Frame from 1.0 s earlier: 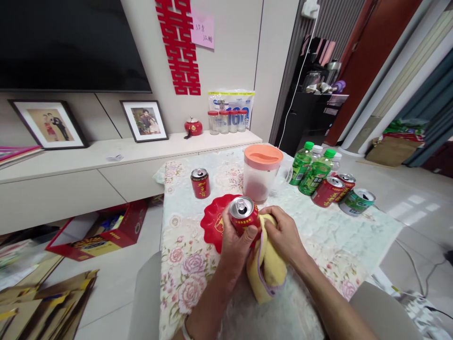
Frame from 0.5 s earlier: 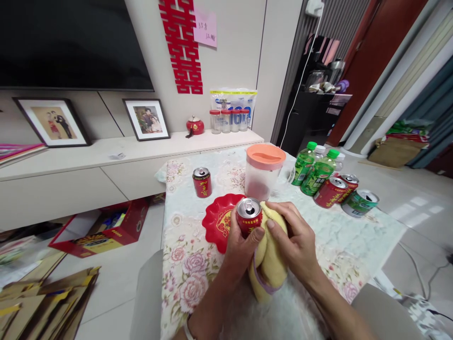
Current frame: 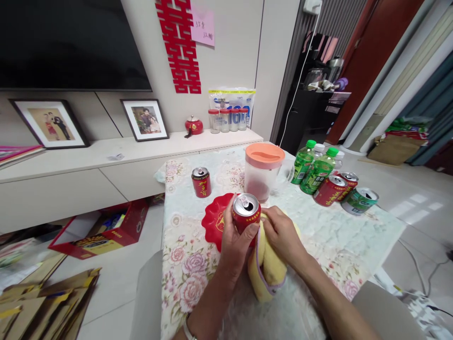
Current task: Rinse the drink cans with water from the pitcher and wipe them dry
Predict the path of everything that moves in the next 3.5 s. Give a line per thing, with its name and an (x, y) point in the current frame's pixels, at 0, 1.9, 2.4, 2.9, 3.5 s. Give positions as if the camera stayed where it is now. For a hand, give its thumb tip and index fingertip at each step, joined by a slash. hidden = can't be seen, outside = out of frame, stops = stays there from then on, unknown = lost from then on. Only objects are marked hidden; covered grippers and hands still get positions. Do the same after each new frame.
right hand: (264, 217)/(254, 212) (266, 223)/(258, 218) (269, 218)/(267, 215) (259, 222)/(263, 222) (266, 220)/(267, 211)

